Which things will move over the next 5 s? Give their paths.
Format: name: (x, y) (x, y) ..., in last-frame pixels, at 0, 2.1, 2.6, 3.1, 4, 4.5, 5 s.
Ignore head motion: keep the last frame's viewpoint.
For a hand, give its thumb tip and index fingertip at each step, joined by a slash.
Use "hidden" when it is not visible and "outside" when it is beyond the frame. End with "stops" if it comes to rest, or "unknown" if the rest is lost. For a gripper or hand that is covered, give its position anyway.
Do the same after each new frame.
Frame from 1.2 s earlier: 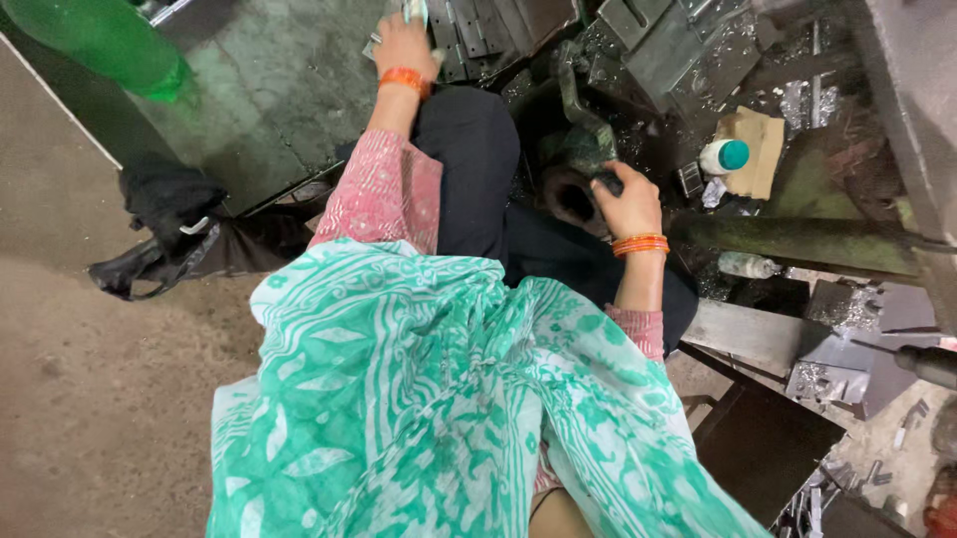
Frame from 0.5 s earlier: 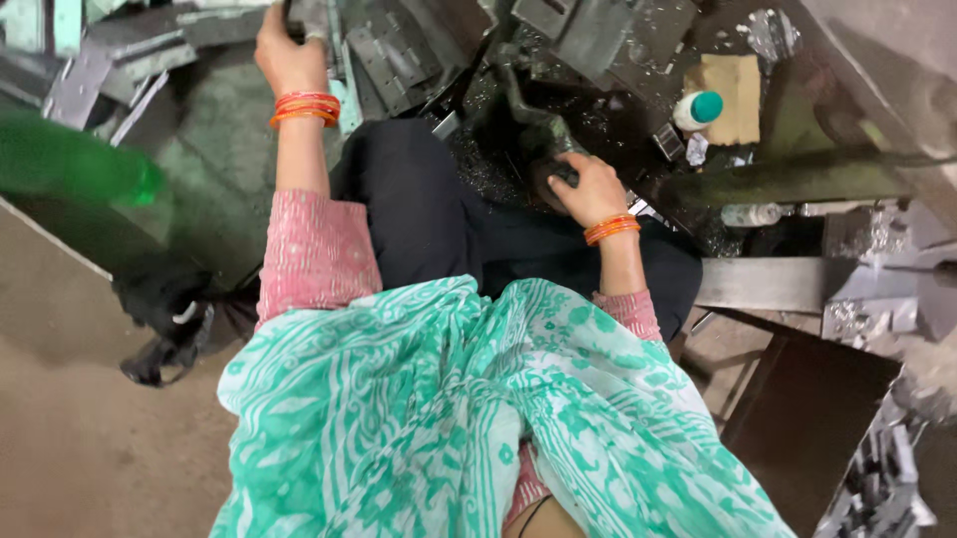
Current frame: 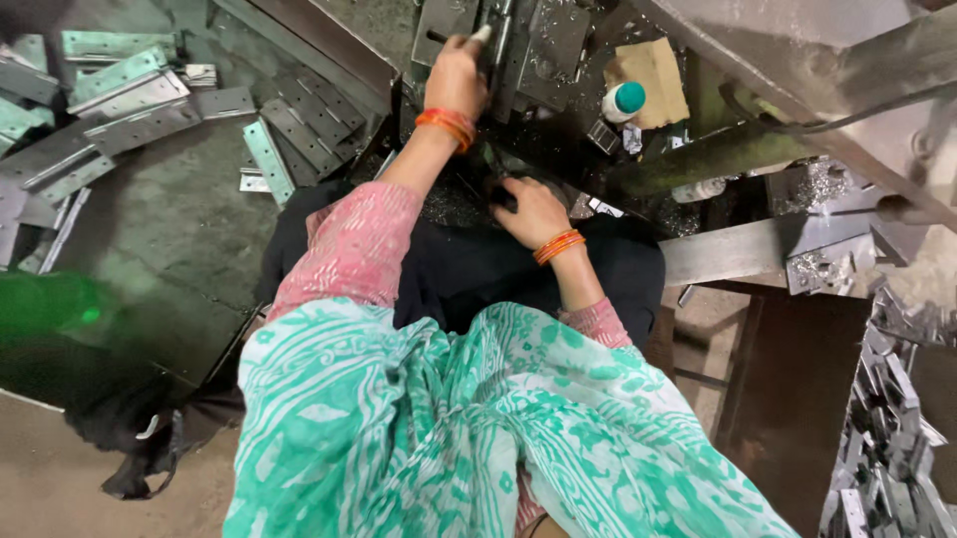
dark steel hinge: (490, 45) (503, 47) hidden hidden (500, 48) (522, 88) (502, 71)
bent metal lever with black handle: (487, 155) (492, 190) (493, 185) (495, 162) (489, 156) (501, 163) (501, 163)
left hand: (488, 64)/(491, 19) (511, 53)/(508, 44) unknown
right hand: (495, 209)/(501, 186) (486, 245)/(489, 219) (494, 236)/(499, 206) (500, 213)/(509, 185) (495, 199)/(501, 178) (535, 139)/(558, 98) (529, 118)/(536, 97)

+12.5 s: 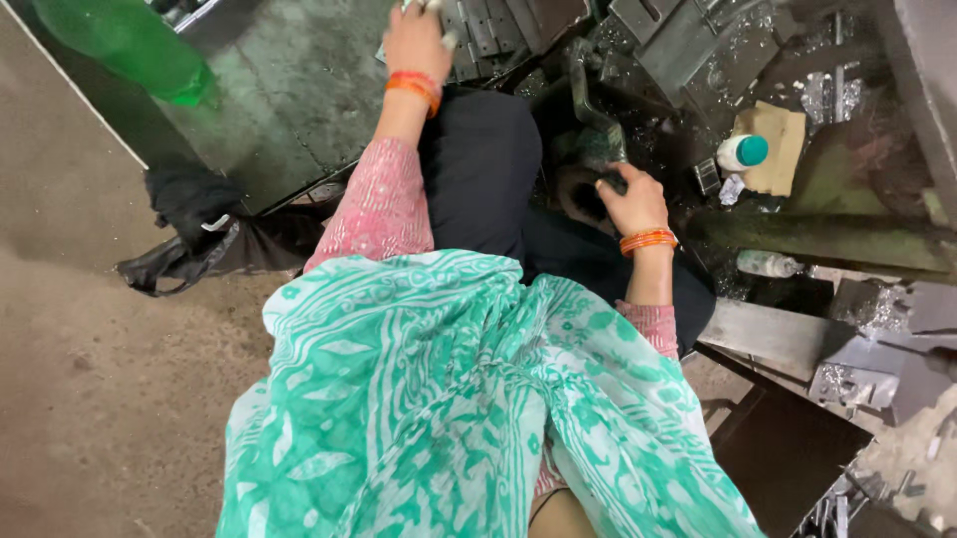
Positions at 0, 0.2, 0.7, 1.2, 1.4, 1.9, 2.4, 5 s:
grey steel hinge: hidden hidden hidden outside outside (652, 68) (664, 64) hidden
shiny greenish steel hinge: hidden (415, 27) (367, 48) (377, 62) stops
bent metal lever with black handle: (613, 134) (612, 135) (609, 134) (606, 135) (605, 138) (602, 153) (609, 151) (598, 173)
left hand: (448, 36)/outside (444, 58)/(407, 9) (370, 65)/(321, 17) (382, 25)/outside (532, 14)/outside (631, 97)/(631, 72) (639, 92)/(643, 66) unknown
right hand: (600, 185)/(612, 166) (600, 185)/(612, 165) (596, 187)/(609, 169) (582, 189)/(597, 171) (577, 191)/(590, 173) (574, 206)/(586, 183) (585, 204)/(601, 187) (569, 224)/(585, 209)

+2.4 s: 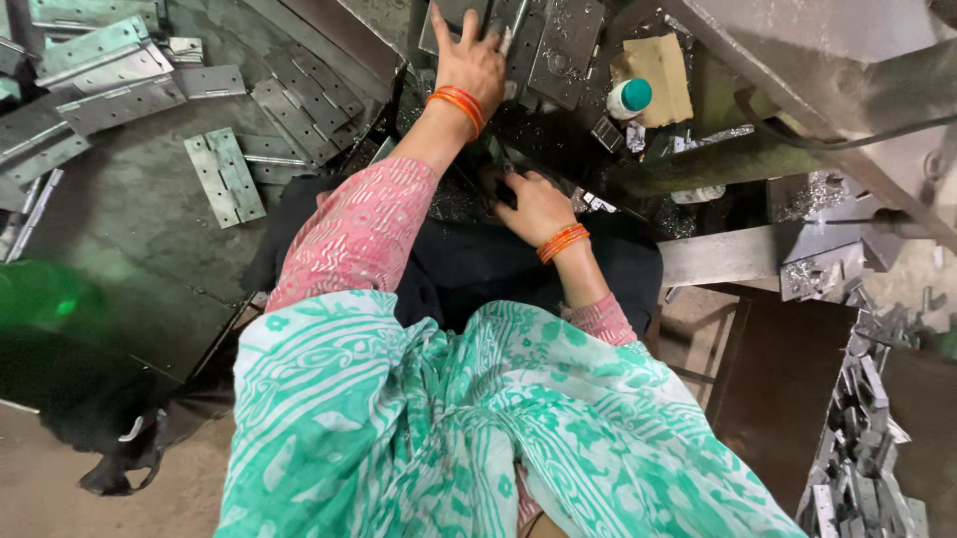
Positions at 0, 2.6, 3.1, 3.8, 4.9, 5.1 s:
grey steel hinge: (511, 42) hidden hidden (510, 4) (533, 64) (570, 61)
bent metal lever with black handle: (495, 152) (498, 172) (497, 167) (491, 148) (502, 157) (502, 157)
right hand: (499, 207)/(507, 183) (495, 228)/(505, 207) (501, 223)/(508, 196) (498, 200)/(501, 175) (549, 118)/(571, 82) (591, 88)/(614, 71)

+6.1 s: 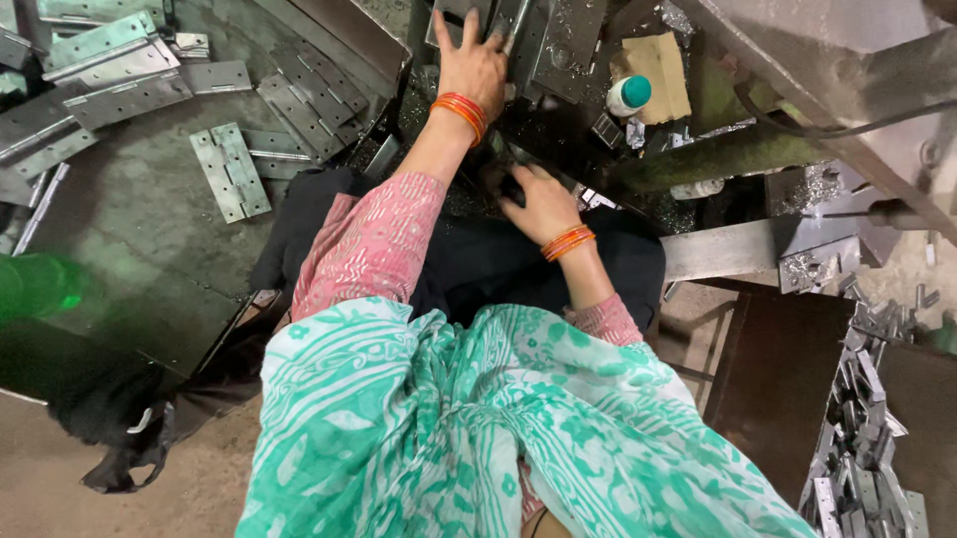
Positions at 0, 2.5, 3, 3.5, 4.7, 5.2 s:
shiny greenish steel hinge: (230, 172) (230, 172) (230, 172) hidden (238, 141) (231, 128)
bent metal lever with black handle: (499, 146) (505, 154) (499, 180) (489, 127) (493, 135) (491, 136)
left hand: (509, 89)/(501, 46) (518, 34)/(513, 22) unknown
right hand: (505, 203)/(514, 170) (509, 202)/(516, 171) (489, 230)/(489, 201) (509, 176)/(514, 149) (497, 190)/(504, 165) (495, 195)/(500, 170)

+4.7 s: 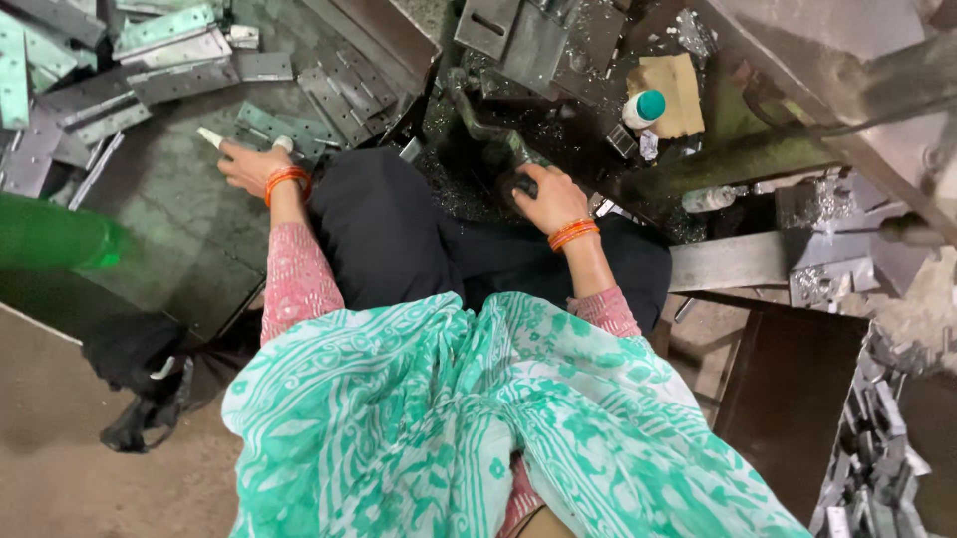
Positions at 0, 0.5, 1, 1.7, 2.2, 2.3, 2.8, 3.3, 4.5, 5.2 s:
shiny greenish steel hinge: (275, 134) (270, 122) (281, 126) (476, 6) (498, 57) (499, 61) (518, 65) (524, 47) (529, 39) (534, 27)
bent metal lever with black handle: (513, 140) (511, 142) (508, 142) (503, 142) (504, 154) (511, 159) (502, 157) (507, 156) (508, 170) (511, 160)
left hand: (283, 133)/(199, 128) (283, 126)/(202, 115) (262, 119)/(176, 135) outside (529, 57)/(533, 36) (541, 73)/(538, 57) (512, 130)/(505, 91) (524, 110)/(536, 57) (524, 65)/(521, 47) (534, 57)/(544, 17)
right hand: (514, 193)/(521, 171) (512, 198)/(518, 175) (508, 199)/(513, 176) (500, 200)/(506, 176) (508, 212)/(506, 179) (507, 213)/(506, 179) (500, 207)/(503, 179) (504, 216)/(507, 187) (503, 230)/(509, 201) (509, 219)/(516, 194)

